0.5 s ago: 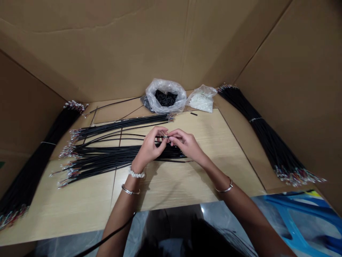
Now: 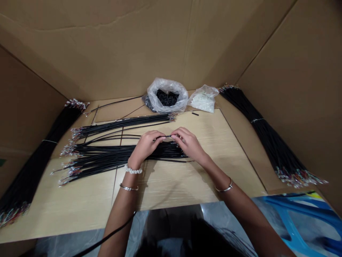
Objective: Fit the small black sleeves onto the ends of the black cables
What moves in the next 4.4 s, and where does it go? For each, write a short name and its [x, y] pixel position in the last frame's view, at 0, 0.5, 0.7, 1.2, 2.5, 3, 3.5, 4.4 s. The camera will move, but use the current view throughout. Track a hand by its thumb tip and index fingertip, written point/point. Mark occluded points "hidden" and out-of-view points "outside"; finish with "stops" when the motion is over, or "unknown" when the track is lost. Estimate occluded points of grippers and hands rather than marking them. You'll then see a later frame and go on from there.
few small black sleeves: hidden hidden hidden hidden [173, 96] [176, 101] [187, 131] [186, 129]
left hand: [165, 138]/[165, 138] [169, 141]/[168, 140] [168, 141]/[168, 140] [169, 141]/[169, 140] [162, 132]/[163, 132] [165, 131]/[168, 128] [181, 140]/[181, 139] [175, 133]/[173, 134]
right hand: [173, 136]/[171, 138] [173, 136]/[175, 143] [173, 137]/[176, 144] [175, 136]/[181, 145] [172, 93]/[169, 93] [174, 99]/[172, 97] [183, 128]/[183, 126] [180, 130]/[178, 130]

